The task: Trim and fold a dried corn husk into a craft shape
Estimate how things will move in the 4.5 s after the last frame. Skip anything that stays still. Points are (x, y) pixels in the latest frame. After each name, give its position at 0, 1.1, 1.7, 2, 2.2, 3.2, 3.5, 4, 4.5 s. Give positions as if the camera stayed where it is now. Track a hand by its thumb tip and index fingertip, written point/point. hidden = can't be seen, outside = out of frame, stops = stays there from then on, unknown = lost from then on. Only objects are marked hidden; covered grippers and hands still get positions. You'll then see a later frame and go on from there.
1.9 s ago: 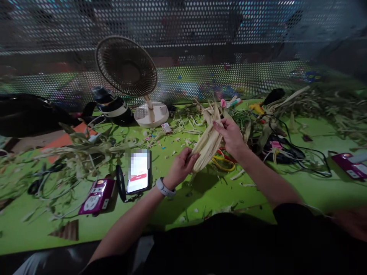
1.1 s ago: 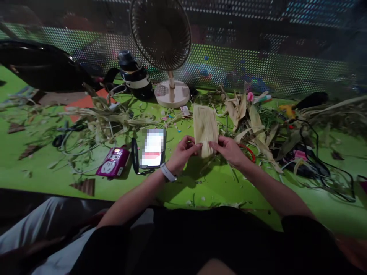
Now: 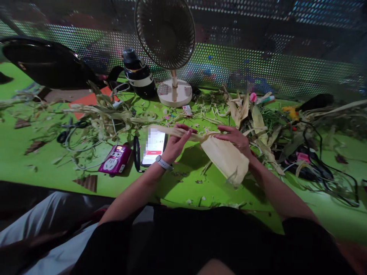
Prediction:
dried corn husk: (225, 158) (213, 149) (192, 128) (193, 133) (193, 133) (195, 138) (197, 143) (199, 145) (197, 146)
red and yellow scissors: (250, 155) (250, 155) (250, 155) (250, 155) (250, 155) (237, 142) (235, 142) (237, 144) (239, 149)
left hand: (190, 131)/(189, 130) (212, 138)/(210, 130) (193, 131)/(190, 128) (196, 136)/(195, 134) (198, 137)/(196, 137) (201, 146)/(201, 146) (204, 151)/(202, 151) (203, 153)/(202, 153) (197, 138)/(201, 146)
right hand: (221, 142)/(215, 139) (221, 140)/(218, 140) (208, 148)/(209, 143) (228, 116)/(231, 112) (238, 142)/(240, 142) (235, 154)/(240, 141) (231, 152)/(237, 140) (233, 150)/(237, 143) (233, 155)/(241, 152)

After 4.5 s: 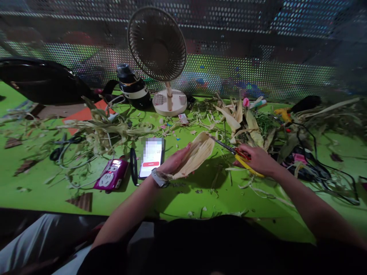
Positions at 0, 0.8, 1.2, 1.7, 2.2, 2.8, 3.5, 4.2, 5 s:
dried corn husk: (195, 155) (193, 169) (192, 167) (194, 169) (193, 165) (199, 166) (210, 160) (201, 160) (199, 152)
red and yellow scissors: (237, 155) (235, 166) (234, 167) (231, 168) (229, 152) (226, 146) stops
left hand: (194, 147)/(199, 154) (199, 154)/(196, 163) (199, 154)/(196, 162) (202, 158)/(198, 167) (197, 151)/(195, 154) (196, 150)/(192, 153) (196, 156)/(194, 156) (199, 153)/(199, 153) (193, 148)/(189, 154)
right hand: (232, 161)/(240, 158) (230, 174)/(236, 169) (228, 172)/(234, 171) (225, 174)/(230, 169) (225, 156)/(233, 154) (201, 143)/(205, 147) (201, 148)/(204, 150) (200, 151)/(203, 151) (196, 158)/(199, 154)

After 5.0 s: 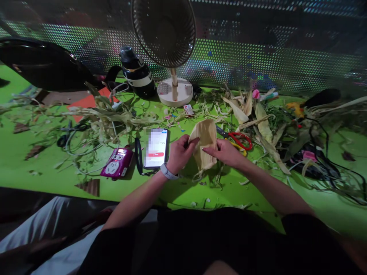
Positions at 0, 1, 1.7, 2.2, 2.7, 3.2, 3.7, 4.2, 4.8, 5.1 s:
dried corn husk: (204, 144) (212, 149) (208, 151) (207, 151) (207, 151) (206, 152) (206, 150) (205, 151) stops
left hand: (199, 140)/(194, 146) (207, 148)/(205, 147) (207, 152)/(205, 152) (207, 152)/(202, 154) (206, 152)/(203, 153) (206, 153)/(202, 156) (204, 150)/(200, 152) (204, 152)/(201, 155) (203, 154)/(200, 157) (203, 154)/(199, 159)
right hand: (202, 151)/(204, 146) (207, 143)/(208, 144) (206, 152)/(206, 150) (204, 155)/(205, 154) (206, 156)/(205, 153) (204, 156)/(203, 153) (207, 152)/(209, 155) (205, 154)/(203, 154) stops

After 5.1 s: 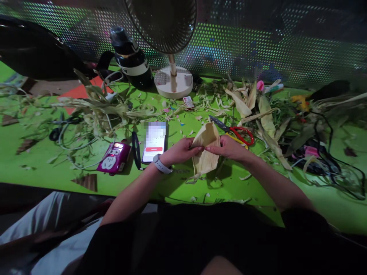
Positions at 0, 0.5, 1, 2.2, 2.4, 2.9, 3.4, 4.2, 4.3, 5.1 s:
dried corn husk: (206, 148) (207, 146) (207, 140) (205, 143) (213, 134) (224, 126) (207, 145) (206, 148) stops
left hand: (203, 150)/(199, 154) (200, 149)/(202, 149) (199, 153)/(202, 150) (211, 154)/(208, 148) (212, 161)/(205, 158) (207, 149)/(207, 149) (205, 141)/(203, 145) (206, 144)/(202, 147) (206, 146)/(202, 149) (204, 148)/(201, 152)
right hand: (205, 152)/(204, 151) (208, 150)/(215, 155) (209, 151)/(210, 151) (203, 140)/(204, 141) (212, 129)/(217, 135) (227, 117)/(229, 121) (208, 139)/(208, 140) (205, 145)/(205, 145) (206, 147)/(205, 147) (206, 148)/(205, 150)

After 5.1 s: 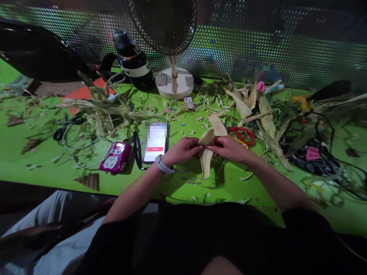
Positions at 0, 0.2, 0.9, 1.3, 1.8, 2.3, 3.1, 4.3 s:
dried corn husk: (206, 150) (206, 152) (208, 142) (206, 145) (208, 145) (180, 151) (208, 143) (208, 143)
narrow corn husk piece: (217, 125) (217, 125) (217, 125) (217, 125) (217, 125) (217, 125) (220, 129) (209, 145)
left hand: (205, 148)/(202, 152) (203, 148)/(200, 152) (201, 149)/(201, 149) (204, 142)/(199, 148) (202, 145)/(200, 148) (191, 145)/(191, 150) (195, 140)/(188, 149) (208, 148)/(203, 152)
right hand: (206, 148)/(206, 150) (206, 147)/(207, 150) (206, 146)/(207, 147) (205, 145)/(205, 145) (208, 145)/(208, 147) (229, 122)/(229, 127) (220, 125)/(228, 129) (206, 148)/(210, 148)

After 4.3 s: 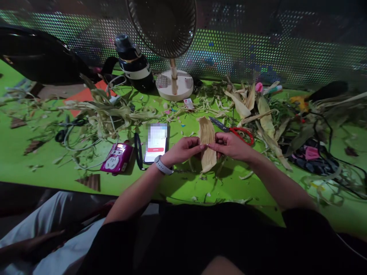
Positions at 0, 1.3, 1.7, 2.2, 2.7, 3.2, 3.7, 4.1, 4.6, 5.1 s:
narrow corn husk piece: (208, 144) (208, 147) (207, 149) (207, 149) (166, 122) (199, 132) (224, 134) (231, 123) (227, 112) (187, 128)
left hand: (208, 147)/(203, 152) (206, 150)/(207, 154) (206, 150)/(207, 154) (201, 150)/(206, 152) (177, 126)/(179, 131) (203, 136)/(204, 136) (212, 146)/(210, 151) (200, 138)/(200, 144) (176, 115)/(176, 122) (197, 128)/(202, 132)
right hand: (206, 148)/(210, 148) (206, 155)/(208, 153) (207, 153)/(206, 156) (210, 151)/(209, 153) (244, 116)/(244, 121) (226, 125)/(230, 124) (226, 117)/(225, 129) (237, 109)/(241, 121) (241, 109)/(244, 110) (201, 144)/(202, 147)

